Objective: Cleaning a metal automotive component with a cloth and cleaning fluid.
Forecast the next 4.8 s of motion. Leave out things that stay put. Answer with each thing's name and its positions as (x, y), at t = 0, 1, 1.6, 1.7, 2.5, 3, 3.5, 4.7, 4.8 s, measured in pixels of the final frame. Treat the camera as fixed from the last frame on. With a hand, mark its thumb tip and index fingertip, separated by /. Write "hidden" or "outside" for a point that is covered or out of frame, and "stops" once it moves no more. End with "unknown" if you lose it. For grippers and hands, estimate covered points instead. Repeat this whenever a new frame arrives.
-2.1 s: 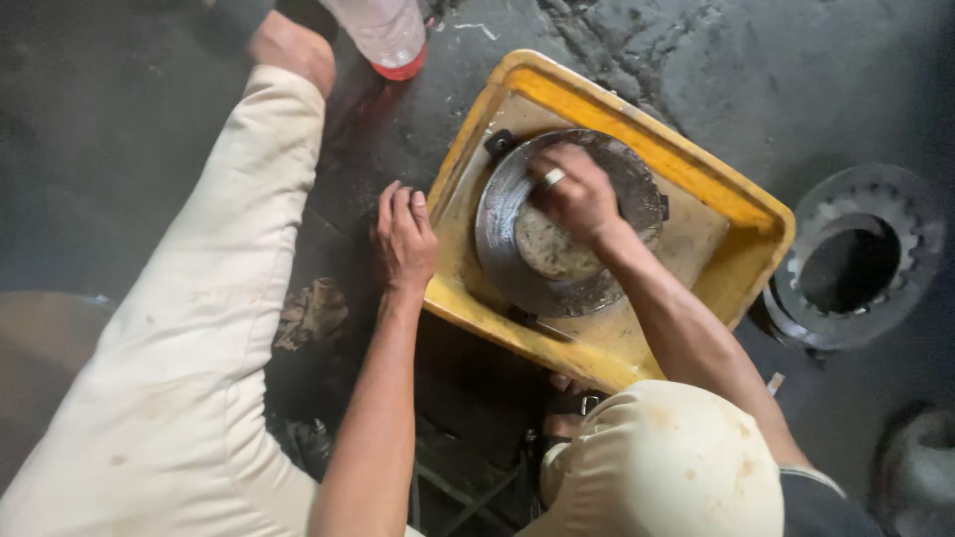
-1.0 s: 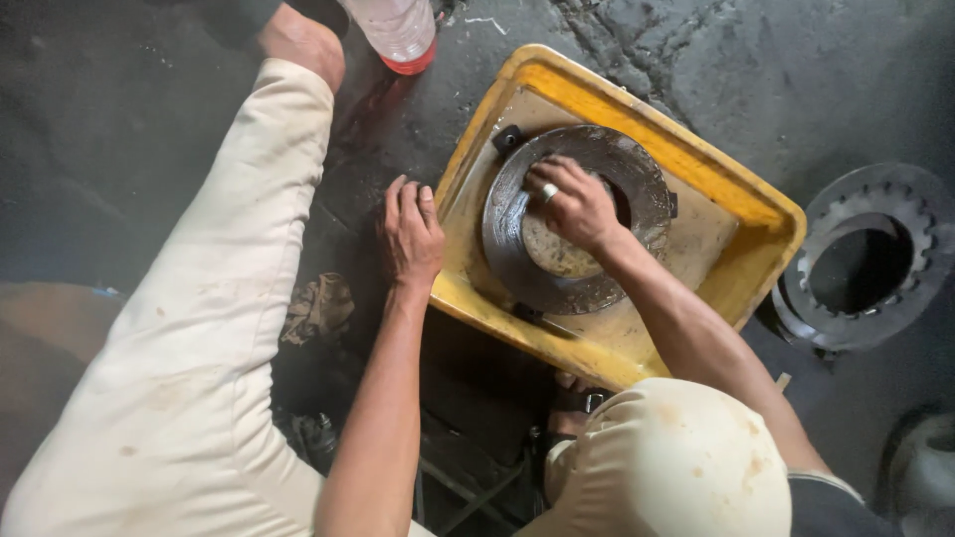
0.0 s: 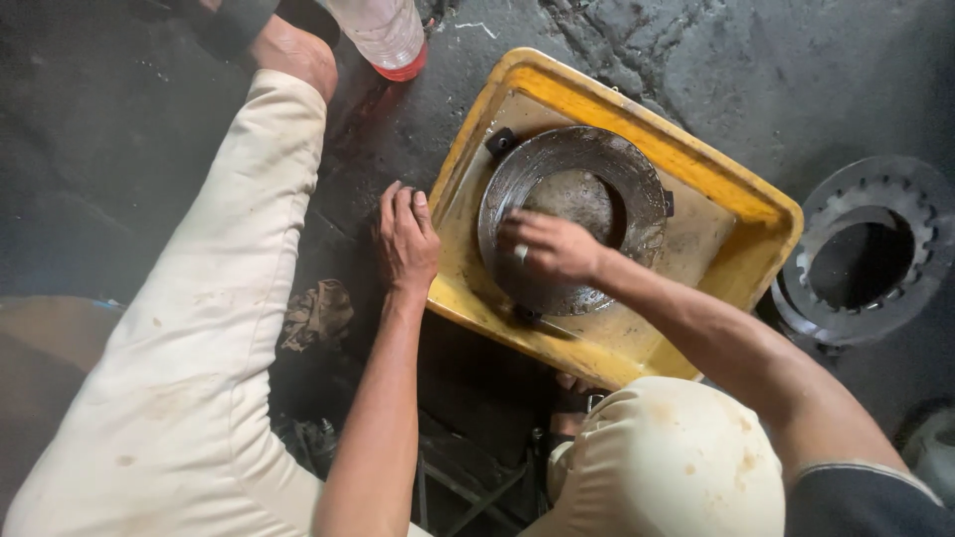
small dark scrubbing cloth: (507, 236) (522, 297) (549, 305) (573, 304) (596, 303) (619, 287) (627, 281) (640, 273) (630, 279)
right hand: (527, 255)/(507, 247) (545, 309)/(522, 287) (561, 327)/(548, 305) (589, 322)/(573, 301) (603, 320)/(590, 300) (617, 301)/(612, 285) (631, 295)/(624, 275) (636, 288)/(636, 269) (632, 298)/(624, 280)

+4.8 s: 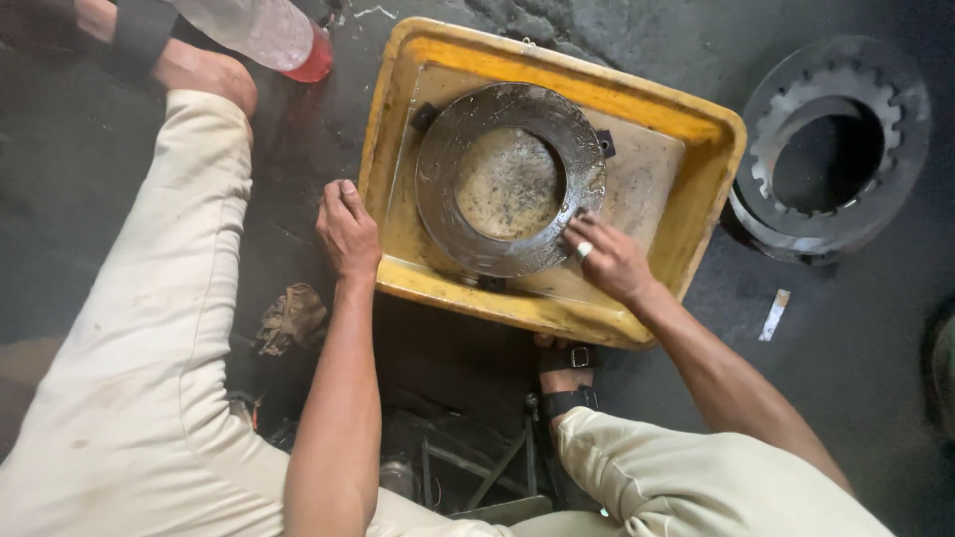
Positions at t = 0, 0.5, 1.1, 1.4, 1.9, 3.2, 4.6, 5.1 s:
small dark scrubbing cloth: (576, 230) (576, 225) (591, 175) (589, 200) (577, 185) (572, 130) (508, 95) (569, 109)
right hand: (583, 248)/(569, 231) (574, 239)/(566, 228) (597, 184)/(584, 171) (591, 219)/(579, 207) (580, 191)/(574, 176) (573, 151)/(561, 134) (502, 96)/(506, 88) (595, 83)/(574, 87)

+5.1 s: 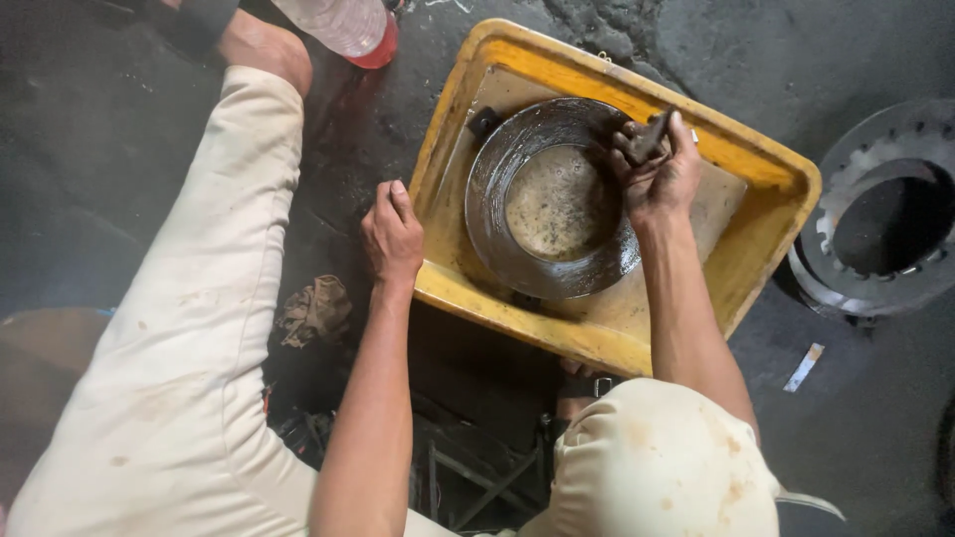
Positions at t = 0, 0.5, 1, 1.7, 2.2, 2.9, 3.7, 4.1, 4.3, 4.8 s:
small dark scrubbing cloth: (646, 139) (622, 132) (612, 125) (606, 132) (606, 134) (593, 125) (597, 127) (595, 129) (554, 127) (570, 124)
right hand: (680, 116)/(655, 117) (630, 136)/(640, 128) (612, 137)/(612, 112) (601, 148)/(607, 124) (617, 145)/(608, 122) (602, 131)/(596, 112) (607, 132)/(599, 117) (605, 136)/(599, 114) (565, 136)/(556, 115) (562, 129)/(564, 121)

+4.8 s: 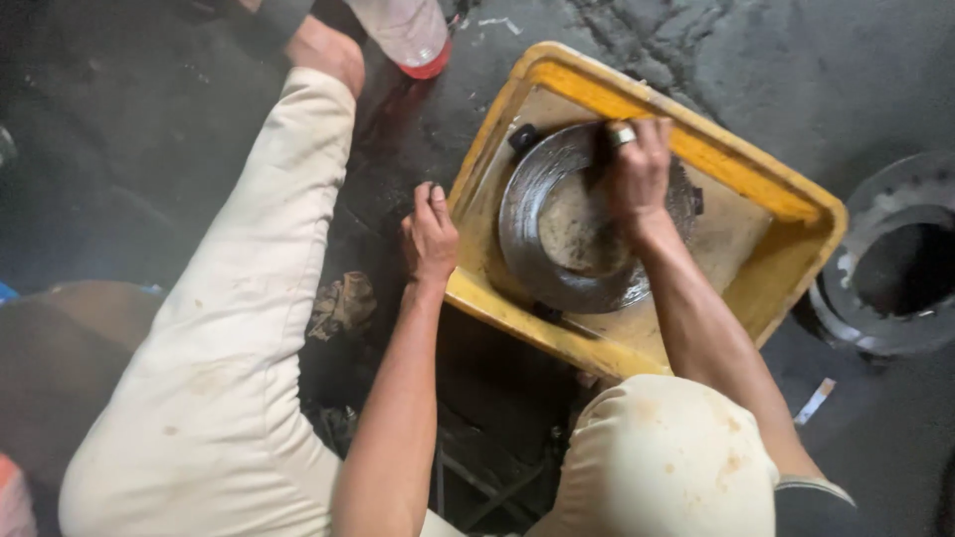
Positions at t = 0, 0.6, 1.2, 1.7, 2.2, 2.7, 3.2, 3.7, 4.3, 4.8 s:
small dark scrubbing cloth: (609, 136) (580, 143) (594, 146) (588, 160) (566, 167) (560, 173) (565, 170) (569, 168) (565, 178) (547, 196)
right hand: (601, 140)/(603, 133) (583, 150)/(578, 131) (591, 160)/(588, 134) (586, 177)/(583, 149) (573, 186)/(564, 154) (569, 191)/(554, 161) (577, 185)/(564, 155) (574, 191)/(564, 158) (573, 198)/(558, 167) (556, 213)/(540, 187)

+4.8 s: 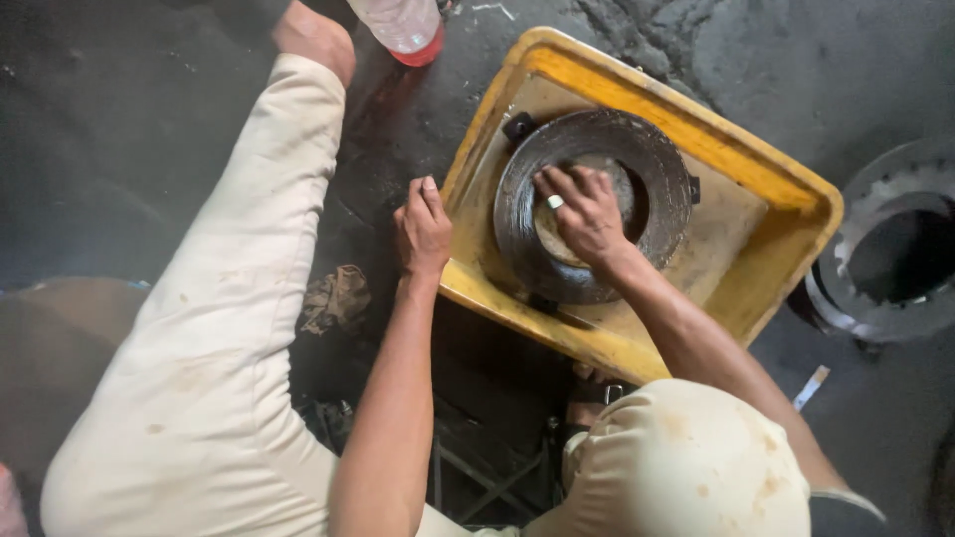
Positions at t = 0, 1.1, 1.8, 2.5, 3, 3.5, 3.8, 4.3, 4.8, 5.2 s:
small dark scrubbing cloth: (545, 183) (535, 175) (533, 166) (542, 175) (546, 174) (574, 161) (566, 166) (570, 161) (605, 162) (629, 173)
right hand: (554, 202)/(538, 175) (545, 200)/(530, 164) (540, 189)/(524, 157) (542, 188)/(536, 163) (555, 184)/(547, 164) (579, 176)/(570, 151) (569, 178)/(563, 157) (565, 175)/(563, 150) (600, 166)/(593, 148) (623, 179)/(623, 169)

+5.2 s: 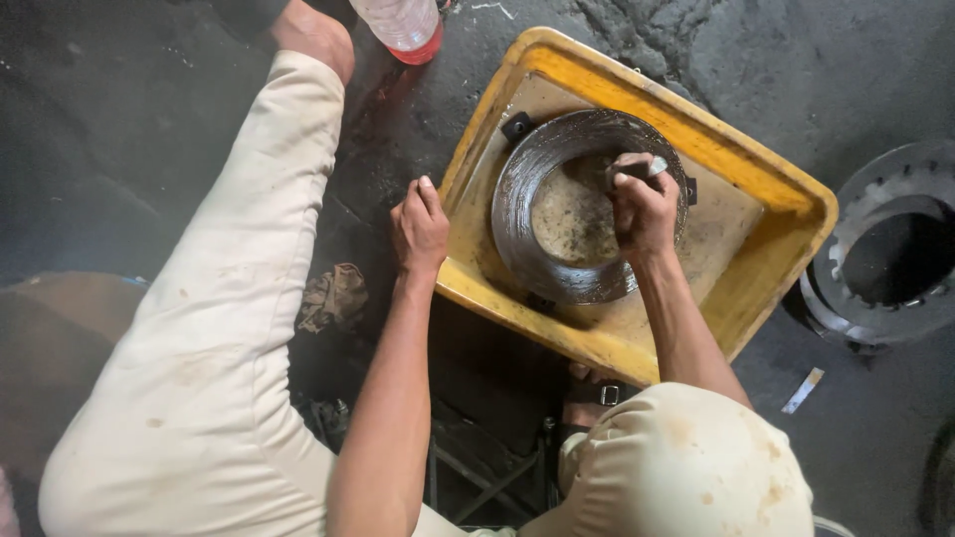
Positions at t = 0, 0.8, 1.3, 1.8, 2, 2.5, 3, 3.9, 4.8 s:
small dark scrubbing cloth: (630, 173) (627, 160) (627, 146) (576, 152) (563, 160) (561, 156) (542, 163) (559, 159) (537, 183)
right hand: (624, 179)/(624, 169) (618, 152)/(617, 144) (625, 141)/(625, 129) (570, 157)/(569, 141) (564, 167)/(558, 149) (551, 166)/(558, 142) (541, 186)/(542, 154) (556, 171)/(561, 149) (541, 190)/(537, 181)

